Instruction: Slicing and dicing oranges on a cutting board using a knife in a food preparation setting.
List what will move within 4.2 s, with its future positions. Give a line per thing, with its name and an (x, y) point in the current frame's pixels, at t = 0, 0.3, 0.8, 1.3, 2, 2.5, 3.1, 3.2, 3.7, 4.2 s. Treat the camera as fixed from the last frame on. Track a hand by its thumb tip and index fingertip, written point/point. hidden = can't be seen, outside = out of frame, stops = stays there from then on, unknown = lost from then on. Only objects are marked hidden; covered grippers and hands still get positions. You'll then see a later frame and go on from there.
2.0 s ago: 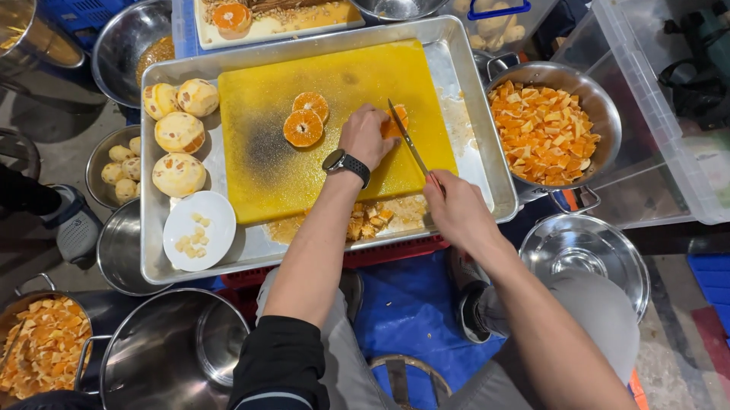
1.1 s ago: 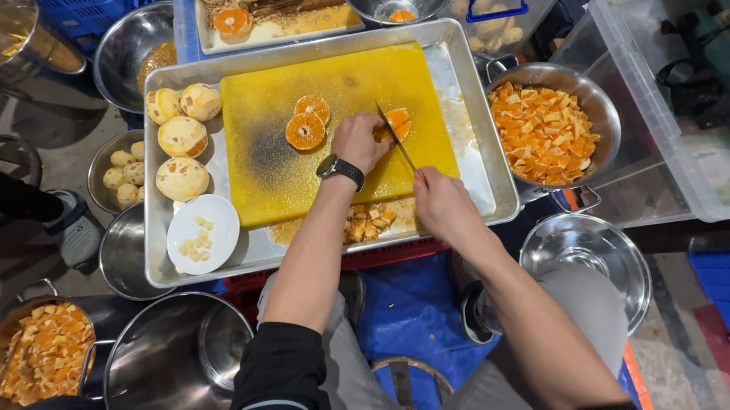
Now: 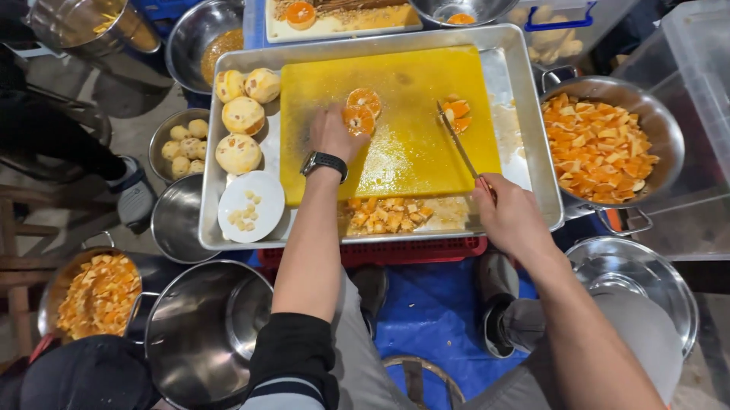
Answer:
red-handled knife: (473, 172) (461, 180) (458, 181) (470, 201) (438, 168) (510, 209) (477, 196) (472, 192) (459, 182) (442, 160)
round orange slice: (357, 121) (410, 136) (420, 130) (420, 130) (420, 129) (423, 133) (424, 142) (421, 143) (420, 135) (422, 131)
left hand: (367, 139)/(344, 116) (411, 148)/(392, 122) (418, 148)/(411, 124) (415, 149)/(407, 129) (409, 147)/(405, 133) (381, 130)/(406, 103) (415, 165)/(418, 127) (417, 167)/(416, 126) (422, 157)/(416, 126) (418, 151)/(416, 131)
right hand: (475, 191)/(478, 182) (461, 196)/(464, 186) (458, 195)/(460, 189) (470, 216)/(469, 223) (436, 180)/(437, 188) (522, 228)/(514, 221) (480, 215)/(473, 212) (478, 209)/(472, 207) (466, 199)/(467, 190) (447, 173)/(444, 180)

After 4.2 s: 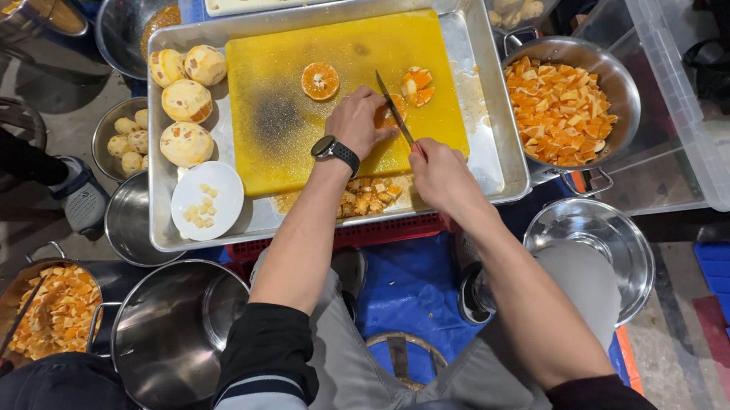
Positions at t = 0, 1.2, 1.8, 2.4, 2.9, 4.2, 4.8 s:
red-handled knife: (411, 140) (419, 171) (432, 188) (430, 183) (483, 181) (429, 171) (398, 173)
round orange slice: (390, 112) (392, 113) (388, 112) (391, 106) (399, 110) (401, 100) (401, 100)
round orange slice: (319, 81) (319, 81) (319, 81) (319, 81) (319, 81) (356, 120) (354, 125)
left hand: (388, 132)/(384, 111) (384, 134)/(380, 122) (362, 116)/(357, 100) (363, 108)/(358, 96) (381, 112)/(385, 91) (361, 147)/(348, 103) (359, 144)/(348, 117)
right hand: (416, 154)/(414, 161) (417, 186)/(423, 195) (442, 205)/(438, 202) (445, 189)/(446, 190) (507, 211)/(501, 194) (436, 189)/(434, 175) (404, 187)/(404, 175)

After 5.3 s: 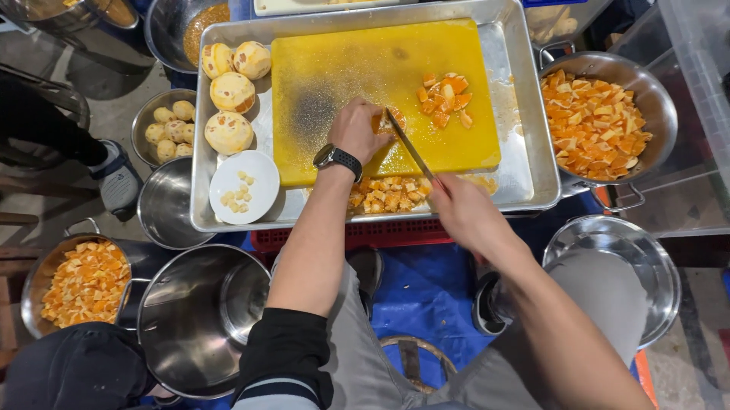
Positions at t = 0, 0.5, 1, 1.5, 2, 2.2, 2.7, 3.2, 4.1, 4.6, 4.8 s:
red-handled knife: (429, 174) (418, 170) (436, 190) (473, 196) (451, 167) (441, 173) (438, 175) (436, 180) (511, 149) (499, 139) (498, 138)
round orange slice: (388, 122) (390, 122) (388, 121) (396, 129) (410, 124) (407, 126) (409, 122) (404, 123) (411, 117) hidden hidden
handful of diced orange: (445, 99) (445, 99) (445, 99) (445, 99) (445, 99) (445, 99) (445, 99) (445, 99) (445, 99) (454, 102) (461, 94)
left hand: (385, 140)/(378, 116) (383, 144)/(379, 120) (375, 143)/(376, 118) (380, 139)/(395, 117) (404, 142)/(392, 118) (408, 145)/(397, 109) (406, 139)/(397, 113) (398, 145)/(393, 120) (397, 139)/(394, 113) (436, 101)/(419, 82) (465, 110)/(444, 77)
right hand: (429, 191)/(434, 202) (413, 190)/(412, 193) (445, 210)/(440, 211) (478, 216)/(471, 214) (453, 184)/(449, 197) (444, 193)/(442, 201) (436, 188)/(436, 203) (437, 197)/(436, 197) (510, 167)/(506, 174) (498, 152)/(490, 153) (497, 152)/(489, 156)

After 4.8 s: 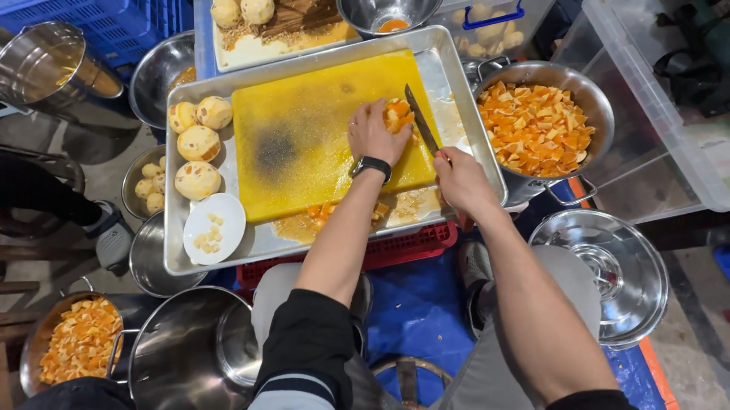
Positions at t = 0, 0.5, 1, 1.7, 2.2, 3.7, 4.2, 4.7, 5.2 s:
red-handled knife: (435, 149) (438, 144) (418, 172) (505, 136) (557, 138) (433, 183) (426, 181) (531, 148) (537, 151)
handful of diced orange: (397, 115) (387, 118) (388, 114) (478, 49) (491, 112) hidden hidden hidden hidden
few small orange bits: hidden hidden hidden (373, 98) (373, 98) (373, 135) (382, 138) (487, 71) (522, 101)
left hand: (408, 127)/(384, 102) (384, 117)/(355, 106) (396, 106)/(387, 96) (489, 44)/(485, 29) (497, 129)/(501, 101) (355, 135)/(346, 114) (358, 152)/(359, 131) (453, 85)/(458, 61) (505, 120)/(507, 98)
right hand: (435, 163)/(431, 167) (442, 155)/(434, 159) (422, 167)/(417, 162) (512, 131)/(498, 135) (559, 147)/(548, 154) (463, 186)/(454, 178) (434, 191)/(423, 186) (543, 162)/(526, 157) (543, 167)/(544, 165)

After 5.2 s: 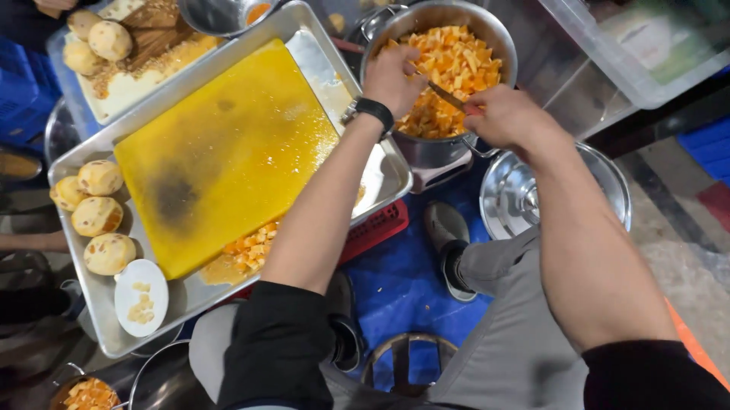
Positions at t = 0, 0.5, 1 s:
red-handled knife: (463, 106) (477, 97) (362, 128)
left hand: (418, 82)/(415, 55) (445, 81)/(443, 65) (254, 133)/(244, 112)
right hand: (473, 123)/(477, 119) (482, 117)/(488, 113) (367, 142)/(366, 130)

